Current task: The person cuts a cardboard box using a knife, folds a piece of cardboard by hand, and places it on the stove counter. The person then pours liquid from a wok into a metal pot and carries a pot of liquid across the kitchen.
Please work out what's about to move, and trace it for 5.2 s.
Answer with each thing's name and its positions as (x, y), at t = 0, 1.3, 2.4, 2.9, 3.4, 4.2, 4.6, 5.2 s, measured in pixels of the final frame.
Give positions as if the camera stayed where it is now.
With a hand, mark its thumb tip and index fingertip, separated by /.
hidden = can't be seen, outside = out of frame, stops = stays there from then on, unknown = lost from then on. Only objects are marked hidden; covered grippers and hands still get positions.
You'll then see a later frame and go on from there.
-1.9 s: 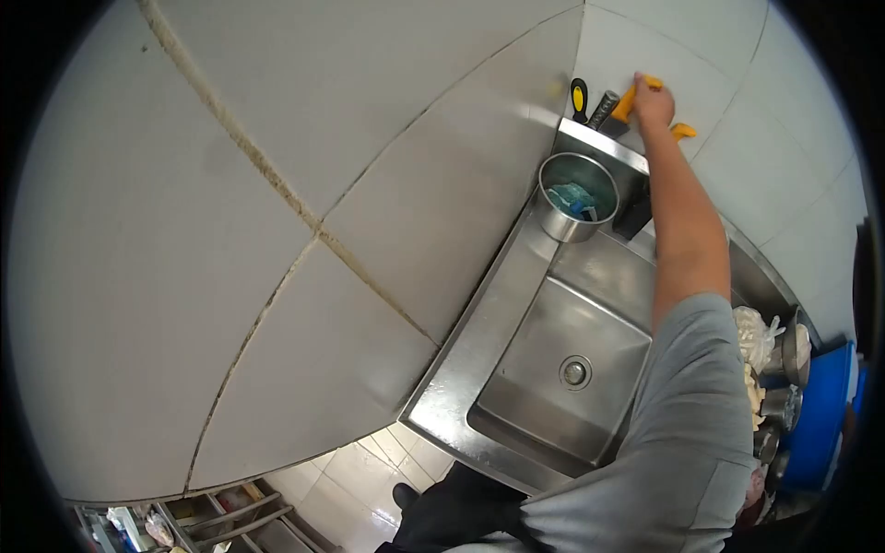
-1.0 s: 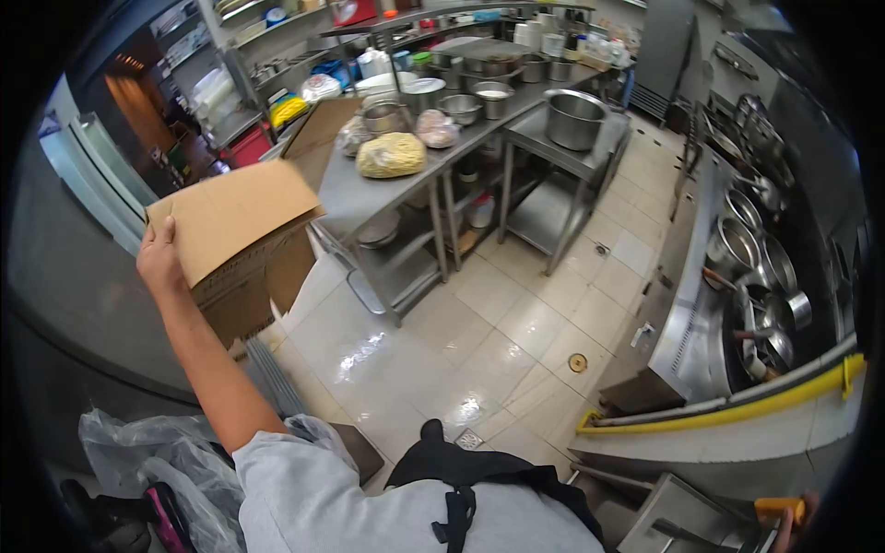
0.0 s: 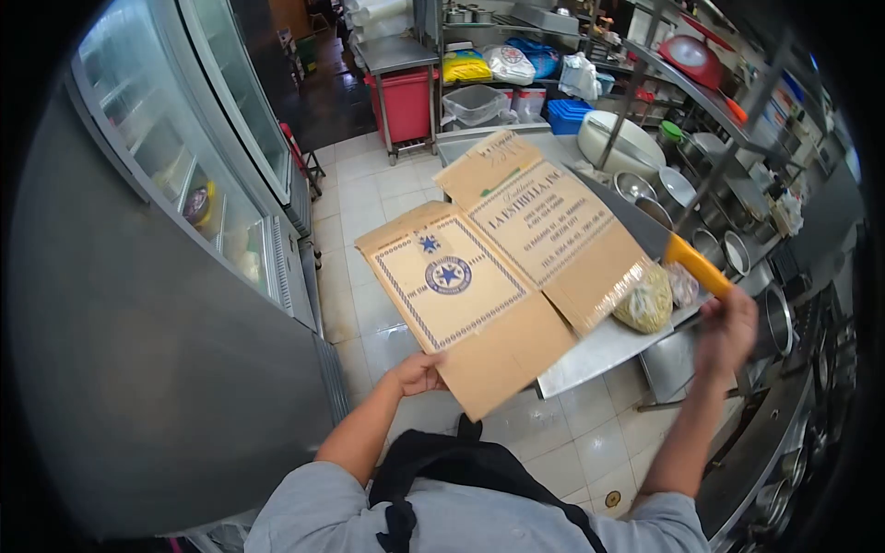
yellow-handled knife: (671, 249) (475, 168) (442, 140) (448, 144) (449, 165) (458, 183) (470, 201) (469, 219)
flattened printed cardboard box: (509, 270) (493, 216) (457, 184) (457, 186) (461, 193) (464, 195) (455, 191) (468, 207)
left hand: (440, 347)/(453, 343) (401, 183)/(399, 181) (406, 199)/(412, 202) (406, 199)/(412, 204) (406, 197)/(410, 201) (416, 214)/(419, 218) (410, 206)/(412, 208) (415, 209)/(417, 210)
right hand: (737, 291)/(732, 288) (487, 185)/(496, 192) (447, 138)/(458, 137) (452, 141)/(458, 145) (455, 164)/(462, 168) (454, 182)/(466, 187) (474, 203)/(483, 205) (466, 218)/(482, 222)

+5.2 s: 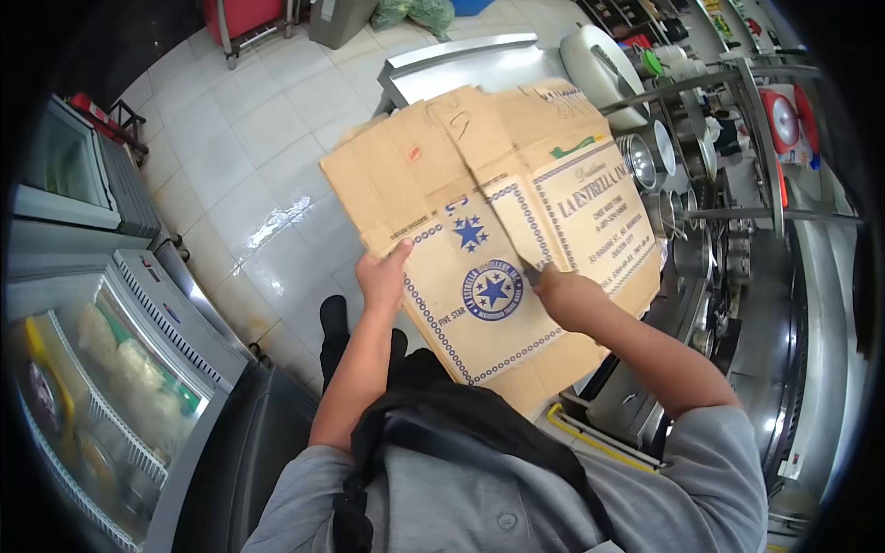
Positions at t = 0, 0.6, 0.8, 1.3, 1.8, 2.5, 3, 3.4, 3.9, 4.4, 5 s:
yellow-handled knife: (534, 276) (522, 269) (549, 297) (531, 298) (528, 293) (566, 341) (554, 337) (565, 339) (570, 344) (554, 332) (571, 360)
flattened printed cardboard box: (514, 242) (498, 221) (496, 219) (510, 217) (505, 215) (512, 225) (526, 232) (530, 237) (524, 243) (529, 256) (572, 227)
left hand: (408, 238)/(403, 231) (423, 289)/(418, 284) (420, 286)/(417, 282) (415, 280)/(410, 272) (438, 311)/(435, 302) (442, 311)/(439, 303) (436, 303)/(434, 300) (438, 309)/(437, 304) (462, 333)/(453, 323) (477, 355)/(466, 347) (465, 343)/(456, 335)
right hand: (539, 286)/(552, 282) (535, 280)/(546, 278) (565, 315)/(575, 307) (535, 313)/(549, 309) (537, 312)/(546, 307) (578, 362)/(586, 354) (559, 351)/(568, 346) (568, 352)/(571, 345) (580, 361)/(586, 354) (580, 341)/(582, 345) (585, 377)/(583, 373)

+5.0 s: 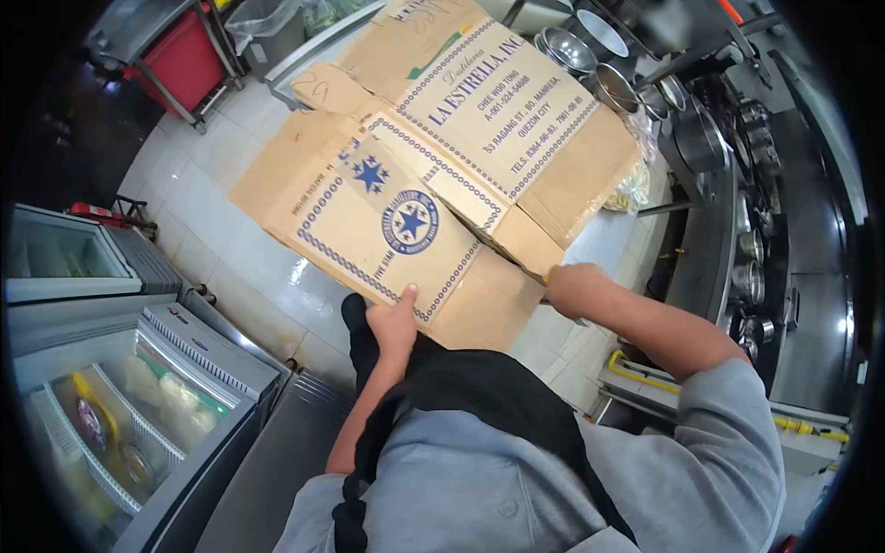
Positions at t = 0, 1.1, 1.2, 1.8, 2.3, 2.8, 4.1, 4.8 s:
yellow-handled knife: (545, 279) (563, 208) (558, 210) (600, 290) (595, 246) stops
flattened printed cardboard box: (484, 131) (496, 74) stops
smaller cardboard piece: (394, 228) (423, 173) (425, 173) (419, 98) (490, 185) (469, 158) (449, 232) (429, 219)
left hand: (410, 288)/(402, 282) (398, 199)/(394, 197) (401, 200)/(398, 200) (367, 141)/(363, 134) (441, 192)/(438, 193) (442, 209)/(442, 214) (443, 280)/(439, 277) (441, 295)/(464, 304)
right hand: (568, 296)/(567, 292) (571, 246)/(593, 220) (573, 247)/(594, 227) (594, 322)/(608, 319) (539, 310)/(546, 279) (509, 216)/(543, 201) (523, 293)/(508, 258) (510, 300)/(516, 285)

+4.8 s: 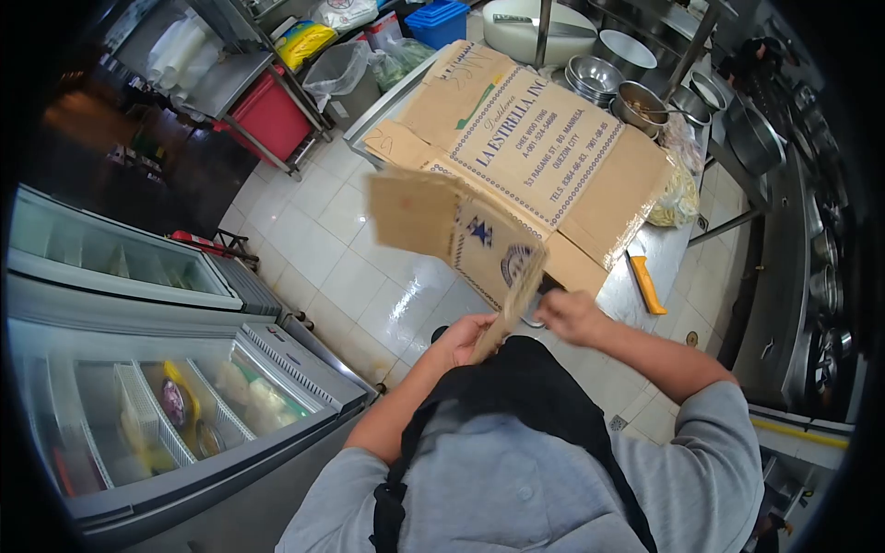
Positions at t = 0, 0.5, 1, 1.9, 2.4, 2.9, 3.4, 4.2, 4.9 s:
smaller cardboard piece: (477, 249) (485, 231) (496, 234) (480, 183) (466, 183) (460, 182) (469, 199) (484, 276) (477, 256)
left hand: (490, 314)/(510, 322) (458, 271)/(465, 272) (449, 245)/(466, 246) (461, 218)/(453, 215) (466, 223)/(456, 223) (449, 202)/(446, 203) (427, 180)/(417, 177) (477, 257)/(436, 248) (438, 222)/(435, 227)
right hand: (546, 316)/(552, 302) (560, 262)/(566, 235) (551, 329)/(553, 272) (516, 190)/(517, 178) (492, 179)/(488, 155) (486, 174)/(494, 138) (505, 238)/(511, 223) (501, 237)/(501, 244) (632, 284)/(644, 273)

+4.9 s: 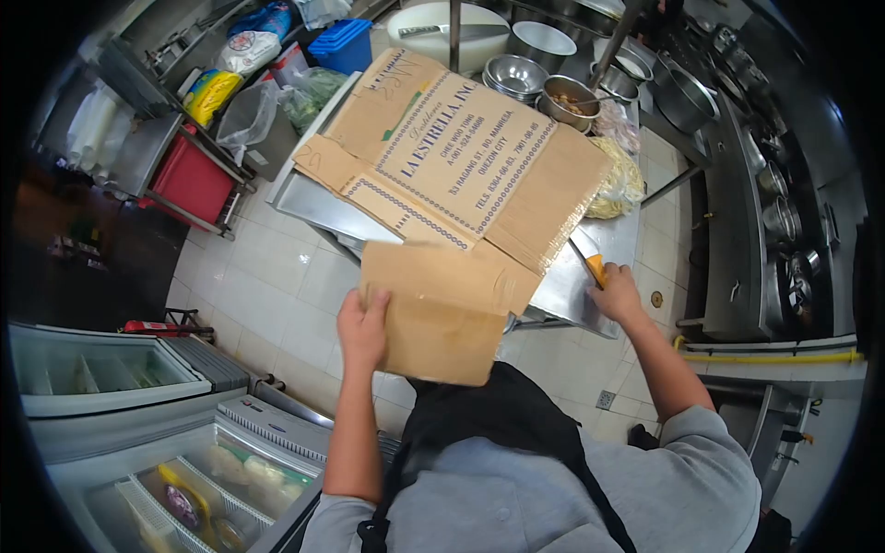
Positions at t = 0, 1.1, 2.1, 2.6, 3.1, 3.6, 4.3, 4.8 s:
yellow-handled knife: (592, 261) (646, 311) (625, 289) (629, 302) (699, 258) (614, 277) (627, 267) (627, 267)
smaller cardboard piece: (436, 311) (593, 308) (605, 343) (608, 346) (605, 343) (628, 372) (664, 373) (707, 373)
left hand: (388, 288)/(385, 289) (568, 262)/(563, 270) (571, 317)/(557, 328) (571, 319)/(558, 332) (566, 321)/(554, 334) (602, 379)/(574, 395) (645, 354)/(624, 378) (706, 350)/(677, 376)
right hand: (594, 286)/(603, 271) (622, 339)/(630, 332) (656, 287)/(656, 281) (663, 299)/(656, 293) (719, 270)/(716, 264) (625, 269)/(620, 244) (687, 334)/(654, 344) (724, 305)/(699, 345)

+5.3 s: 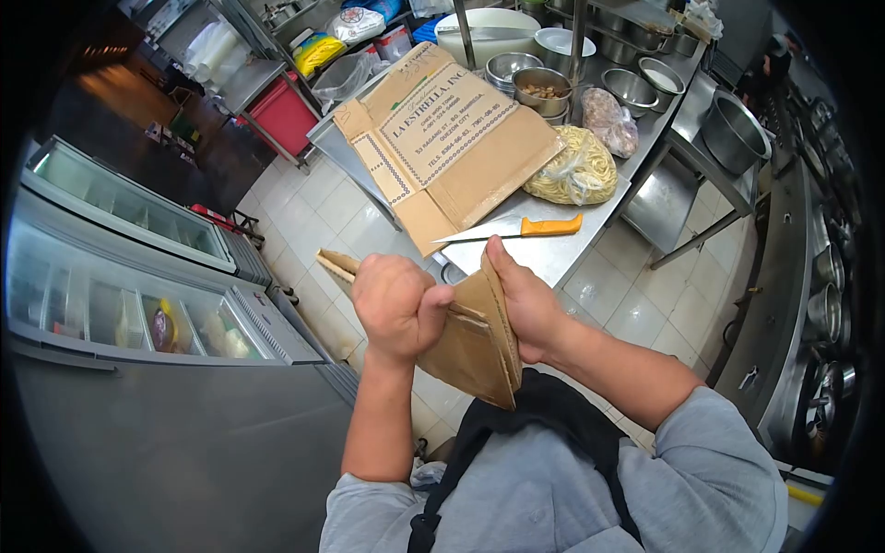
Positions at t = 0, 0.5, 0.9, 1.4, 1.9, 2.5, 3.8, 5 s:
yellow-handled knife: (519, 228) (519, 228) (520, 230) (548, 282) (555, 279) (524, 267) hidden hidden
smaller cardboard piece: (467, 332) (463, 321) (435, 307) (457, 308) (495, 320) (499, 322) (608, 277) (831, 277)
left hand: (456, 280)/(424, 294) (456, 306)/(435, 294) (491, 318)/(487, 299) (518, 311)/(512, 298) (473, 263)/(450, 270) (476, 267)/(462, 280) (580, 219)/(534, 221) (808, 262)/(804, 263)
right hand: (498, 230)/(459, 284) (480, 231)/(475, 268) (535, 234)/(537, 223) (568, 296)/(572, 278) (569, 293)/(578, 288) (555, 284)/(563, 279) (708, 223)/(692, 203) (847, 282)/(845, 285)

